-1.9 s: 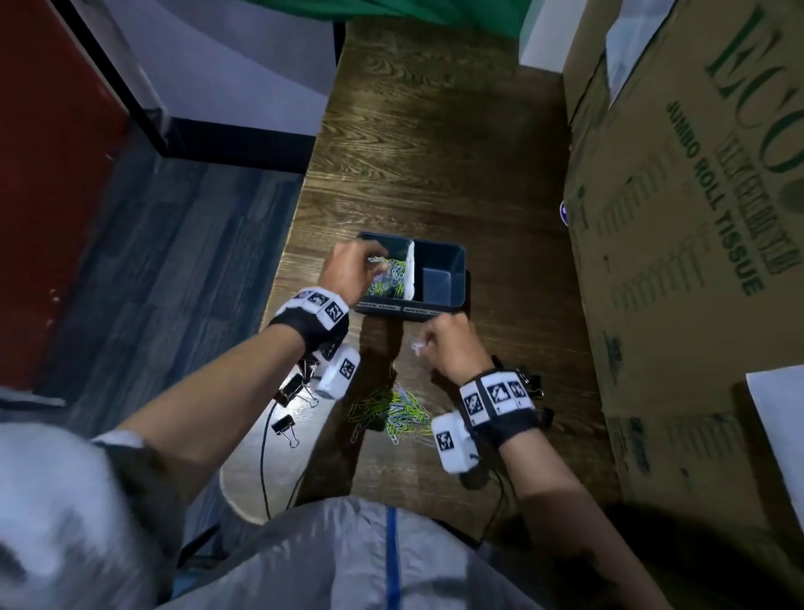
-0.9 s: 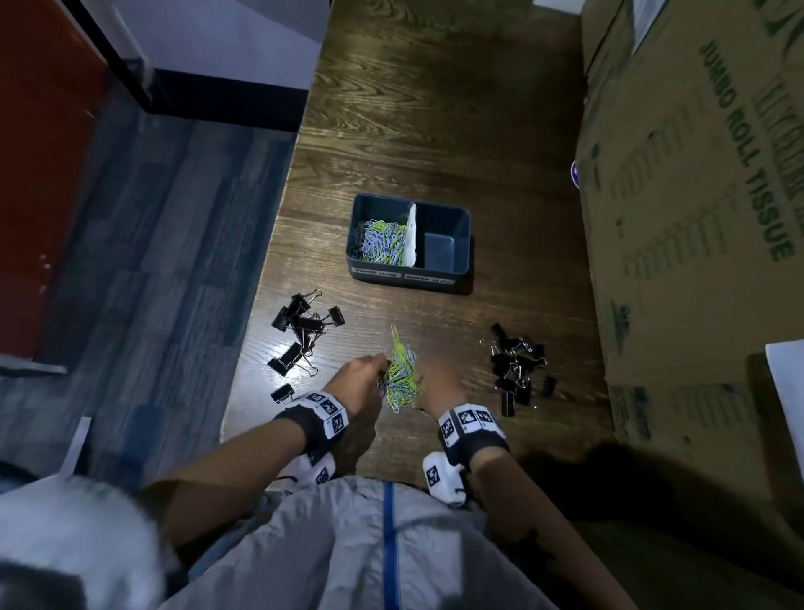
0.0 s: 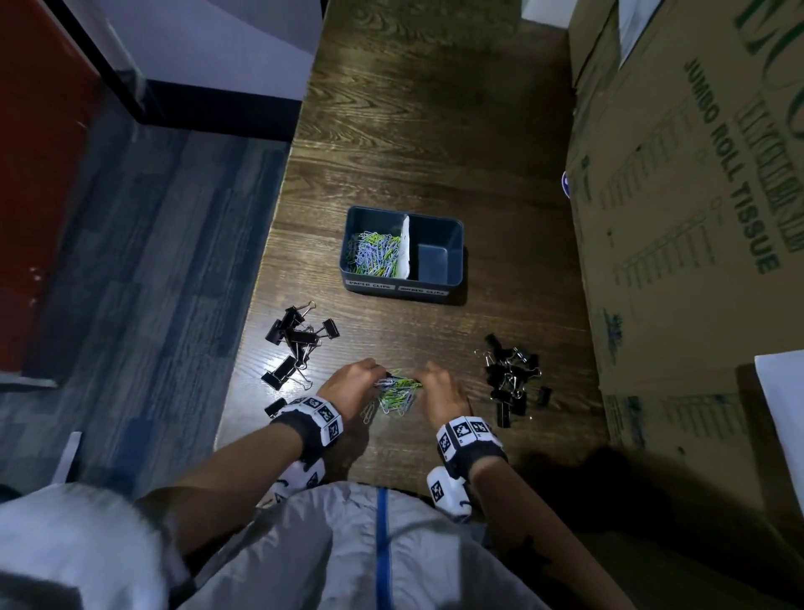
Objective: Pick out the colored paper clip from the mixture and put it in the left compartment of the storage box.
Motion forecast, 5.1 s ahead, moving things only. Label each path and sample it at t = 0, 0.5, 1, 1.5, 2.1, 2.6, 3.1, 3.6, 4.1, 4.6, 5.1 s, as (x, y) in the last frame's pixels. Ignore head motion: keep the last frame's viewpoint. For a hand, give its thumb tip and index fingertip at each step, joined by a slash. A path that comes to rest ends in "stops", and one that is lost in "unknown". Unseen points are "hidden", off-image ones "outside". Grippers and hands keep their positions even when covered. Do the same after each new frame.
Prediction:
left hand: (378, 389)/(384, 379) (369, 342)/(381, 331) (360, 262)/(365, 248) (386, 393)/(387, 348) (369, 417)/(366, 374) (375, 407)/(387, 377) (360, 384)/(368, 375) (380, 245)/(377, 240) (352, 353)/(363, 343) (365, 407)/(379, 379) (366, 436)/(364, 372)
right hand: (424, 391)/(408, 375) (423, 389)/(423, 378) (407, 304)/(409, 299) (411, 297)/(404, 290) (418, 424)/(409, 385) (403, 417)/(397, 382) (421, 407)/(418, 410) (419, 376)/(418, 373) (384, 256)/(388, 238) (417, 411)/(417, 373) (396, 436)/(408, 359)

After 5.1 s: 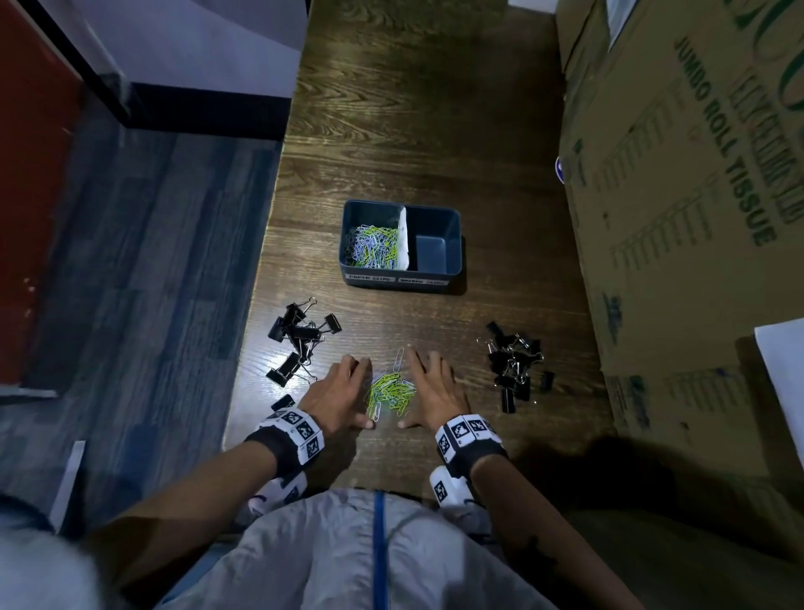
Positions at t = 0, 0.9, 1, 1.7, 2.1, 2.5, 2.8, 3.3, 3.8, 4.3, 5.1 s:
small bunch of green paper clips: hidden (384, 367) (386, 336) hidden hidden hidden hidden hidden hidden hidden hidden
small bunch of green paper clips: hidden (421, 389) (422, 389) (396, 232) hidden hidden hidden hidden hidden hidden hidden
left hand: (373, 428)/(369, 364) (375, 364)/(380, 361) (377, 330)/(380, 329) (364, 325)/(370, 322) (383, 333)/(390, 294) (382, 375)/(385, 338) (363, 414)/(377, 384) (370, 423)/(379, 372) (369, 397)/(383, 382) (377, 300)/(381, 294) (363, 361)/(362, 355)
right hand: (403, 427)/(411, 350) (424, 395)/(416, 380) (423, 397)/(417, 383) (389, 242)/(395, 234) (431, 333)/(421, 335) (424, 409)/(421, 390) (416, 394)/(402, 385) (404, 413)/(389, 373) (409, 396)/(394, 386) (423, 409)/(418, 409) (414, 257)/(414, 247)

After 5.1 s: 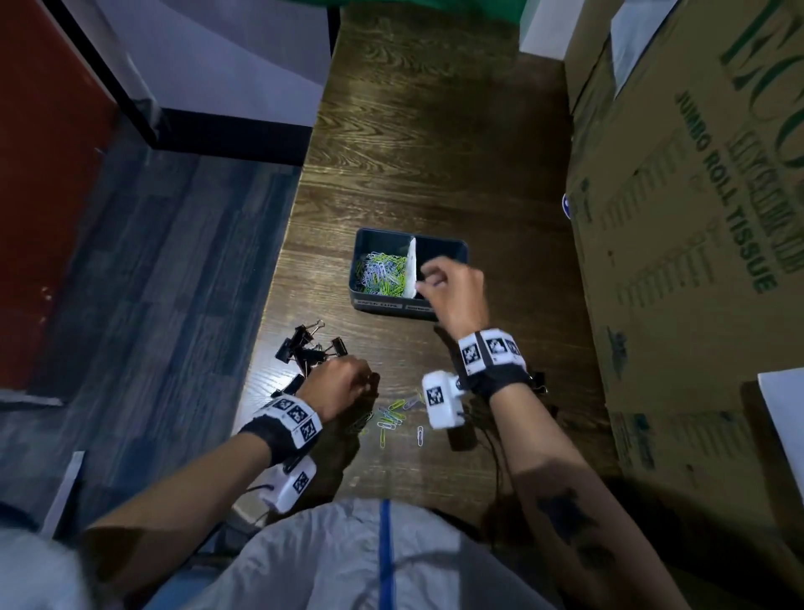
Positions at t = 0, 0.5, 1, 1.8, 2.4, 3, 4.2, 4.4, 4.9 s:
left hand: (367, 386)/(367, 380) (348, 436)/(353, 437) (384, 446)/(372, 401) (379, 419)/(380, 417) (376, 350)/(379, 346) (370, 334)/(375, 329) (371, 429)/(380, 399) (383, 427)/(393, 393) (383, 415)/(386, 410)
right hand: (421, 286)/(422, 277) (423, 440)/(419, 434) (415, 430)/(425, 398) (424, 421)/(406, 412) (427, 415)/(413, 419) (403, 279)/(397, 276) (419, 428)/(403, 400) (410, 420)/(393, 395) (420, 408)/(411, 407)

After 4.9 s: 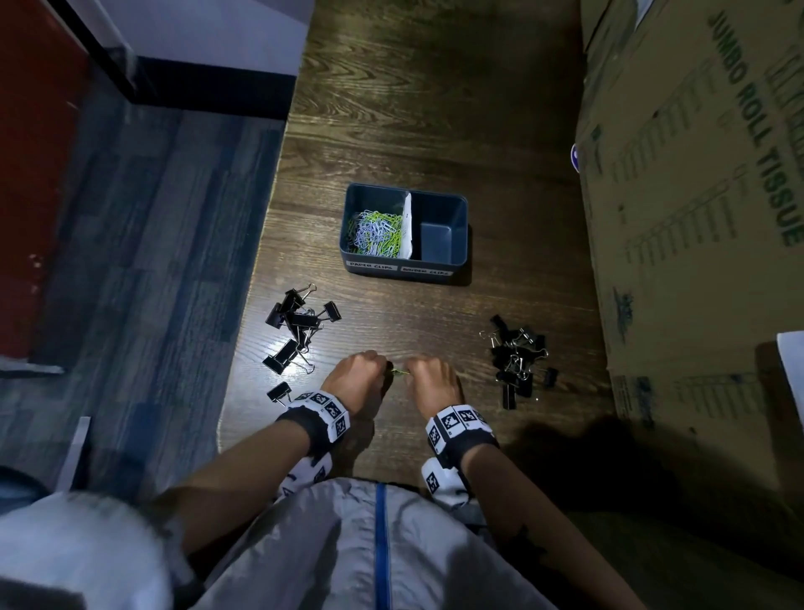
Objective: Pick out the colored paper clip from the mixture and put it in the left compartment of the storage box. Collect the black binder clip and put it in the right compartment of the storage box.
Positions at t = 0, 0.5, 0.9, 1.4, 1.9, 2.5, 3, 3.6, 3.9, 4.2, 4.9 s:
white paper clip: hidden (410, 383) (410, 383) (410, 383) (399, 393) (390, 382) (383, 373) (395, 345) hidden hidden hidden
bunch of black binder clips: (299, 321) (299, 321) (299, 321) (299, 321) (299, 321) (299, 321) (299, 321) (301, 315) (302, 312) (303, 310) (375, 338)
bunch of black binder clips: (518, 356) (518, 356) (518, 356) (518, 356) (518, 356) (518, 356) (518, 356) (518, 356) (518, 356) (501, 355) (464, 352)
left hand: (379, 380)/(381, 375) (372, 273)/(371, 273) (354, 254)/(357, 253) (354, 394)/(351, 387) (364, 390)/(362, 390) (359, 403)/(362, 398) (346, 340)/(350, 338) (367, 234)/(370, 232) (334, 294)/(336, 290) (318, 314)/(293, 282) (385, 359)/(388, 323)
right hand: (416, 373)/(408, 372) (409, 360)/(411, 359) (384, 253)/(388, 248) (408, 384)/(416, 382) (405, 395)/(403, 398) (405, 388)/(391, 385) (390, 373)/(389, 375) (396, 353)/(390, 353) (382, 226)/(388, 222) (480, 279)/(488, 260) (423, 353)/(434, 320)

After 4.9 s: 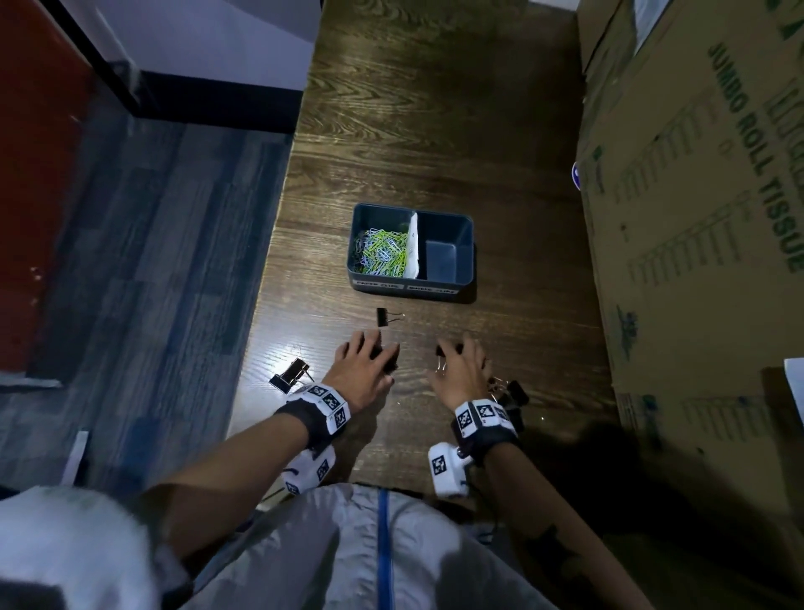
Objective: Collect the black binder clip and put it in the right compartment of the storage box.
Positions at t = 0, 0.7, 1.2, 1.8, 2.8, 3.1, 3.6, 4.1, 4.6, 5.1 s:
bunch of black binder clips: (382, 357) (372, 371) (382, 367) (404, 365) (400, 368) (406, 369) (410, 371) (416, 377) (416, 377) (391, 375)
bunch of black binder clips: (471, 371) (454, 378) (423, 374) (441, 385) (435, 375) (435, 377) (440, 375) (443, 373) (443, 373) (434, 369)
black binder clip: hidden hidden hidden hidden hidden hidden hidden (402, 342) (427, 260) (428, 259)
black binder clip: hidden hidden hidden hidden hidden hidden hidden (463, 368) (461, 266) (448, 256)
left hand: (392, 377)/(394, 341) (298, 434)/(311, 349) (370, 405)/(392, 354) (414, 371)/(407, 327) (385, 412)/(402, 347) (391, 403)/(419, 316) (387, 388)/(416, 339) (408, 349)/(411, 341) (435, 264)/(439, 254) (350, 419)/(368, 341)
right hand: (429, 371)/(440, 338) (448, 416)/(486, 366) (430, 407)/(431, 356) (451, 383)/(488, 377) (431, 403)/(447, 351) (437, 438)/(447, 351) (441, 398)/(442, 351) (456, 373)/(457, 364) (476, 276)/(475, 271) (447, 380)/(458, 322)

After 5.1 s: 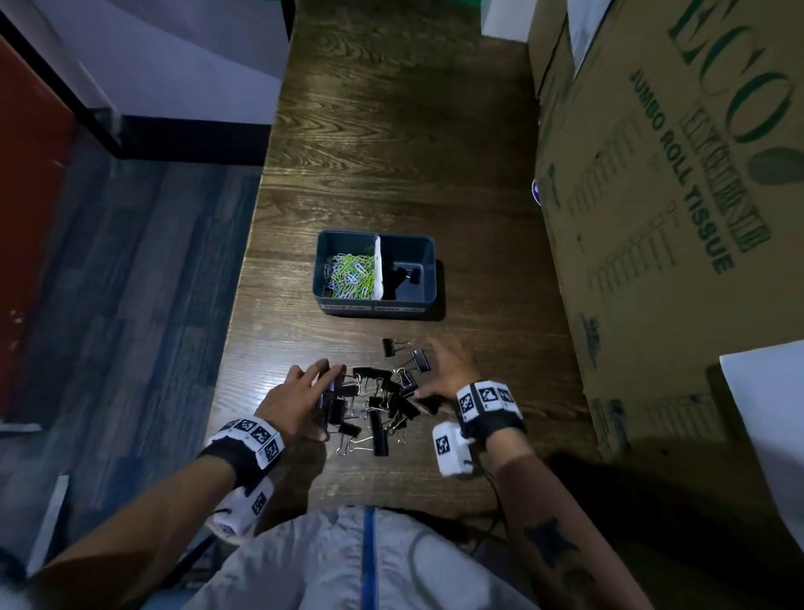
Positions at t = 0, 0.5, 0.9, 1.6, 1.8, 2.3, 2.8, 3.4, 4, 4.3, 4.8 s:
bunch of black binder clips: (362, 396) (377, 385) (383, 381) (384, 384) (384, 385) (391, 388) (387, 392) (384, 403) (382, 396) (389, 392) (386, 377)
black binder clip: hidden hidden (415, 376) (435, 263) (413, 274) hidden hidden hidden hidden hidden hidden
left hand: (323, 443)/(339, 363) (351, 412)/(370, 362) (362, 376)/(368, 373) (390, 301)/(393, 303) (379, 358)/(371, 330) (377, 393)/(396, 352) (365, 377)/(369, 375) (396, 288)/(406, 280) (366, 424)/(363, 348) (363, 424)/(381, 360) (356, 382)/(369, 368)
right hand: (417, 397)/(427, 340) (413, 406)/(397, 359) (427, 382)/(410, 368) (426, 267)/(429, 264) (427, 290)/(437, 282) (397, 414)/(402, 362) (418, 380)/(419, 382) (423, 328)/(429, 314) (405, 448)/(418, 375) (403, 425)/(407, 373) (418, 395)/(418, 373)

